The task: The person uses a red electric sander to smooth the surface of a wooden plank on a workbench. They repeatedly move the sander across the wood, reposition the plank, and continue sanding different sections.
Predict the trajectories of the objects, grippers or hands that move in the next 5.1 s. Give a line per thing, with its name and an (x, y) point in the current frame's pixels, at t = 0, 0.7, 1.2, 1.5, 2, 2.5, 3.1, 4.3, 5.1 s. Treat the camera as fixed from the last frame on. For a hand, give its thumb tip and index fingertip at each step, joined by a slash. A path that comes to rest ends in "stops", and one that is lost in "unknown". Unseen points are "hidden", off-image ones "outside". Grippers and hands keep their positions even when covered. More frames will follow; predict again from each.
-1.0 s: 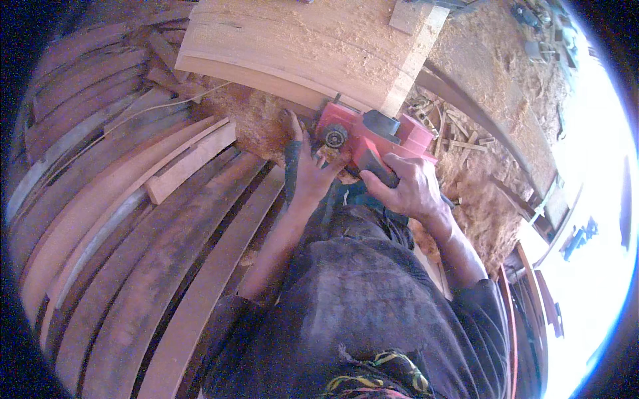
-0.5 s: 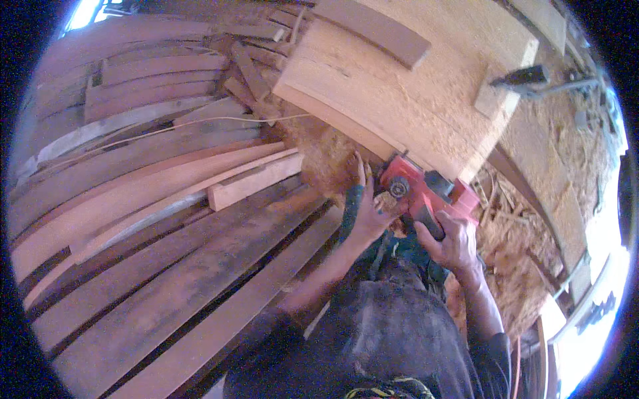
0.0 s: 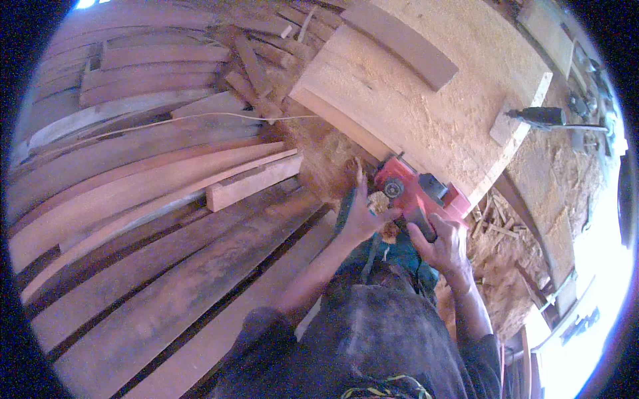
red electric planer/sander: (419, 198) (400, 187) (386, 175) (374, 165) (359, 151) (349, 145) (339, 139) (326, 132) (313, 122)
left hand: (398, 212)/(361, 165) (376, 207)/(345, 165) (365, 197)/(334, 158) (352, 187)/(324, 152) (338, 172)/(310, 140) (328, 165)/(306, 135) (320, 163)/(295, 130) (306, 163)/(282, 125) (293, 148)/(272, 112)
right hand: (411, 226)/(427, 228) (381, 210)/(404, 216) (371, 200)/(390, 202) (358, 190)/(378, 192) (341, 177)/(362, 178) (331, 169)/(352, 171) (317, 162)/(342, 163) (291, 147)/(319, 150) (275, 139)/(306, 140)

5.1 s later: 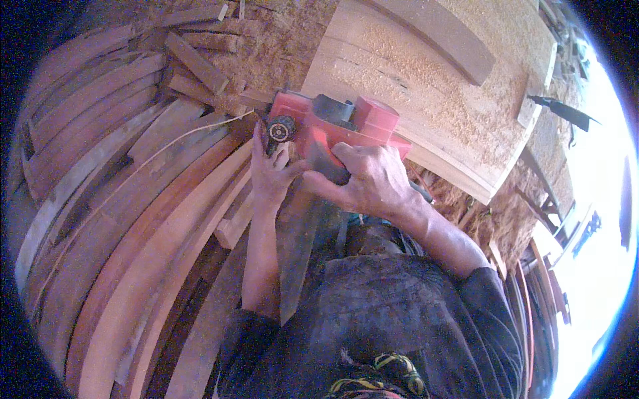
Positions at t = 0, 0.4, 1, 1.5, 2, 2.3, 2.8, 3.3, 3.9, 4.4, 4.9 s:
red electric planer/sander: (332, 133) (325, 130) (317, 126) (294, 118) (282, 177) (322, 187) (400, 200) (432, 239) (427, 240) (376, 232) (347, 187)
long thin wood strip: (137, 170) (137, 170) (137, 170) (137, 170) (137, 170) (137, 170) (137, 170) (137, 170) (127, 232) (226, 89) hidden
left hand: (310, 166)/(260, 123) (304, 161)/(252, 123) (287, 155)/(248, 124) (267, 149)/(226, 117) (255, 205)/(231, 181) (288, 203)/(274, 180) (309, 138)/(308, 128) (296, 87)/(295, 83) (312, 113)/(310, 107) (256, 83)/(258, 80) (383, 35)/outside
right hand: (310, 181)/(345, 169) (304, 177)/(337, 166) (293, 174)/(323, 160) (261, 165)/(296, 150) (260, 228)/(284, 199) (300, 229)/(316, 200) (382, 236)/(401, 217) (418, 253)/(429, 245) (426, 241)/(430, 235) (381, 231)/(388, 226) (336, 189)/(342, 188)

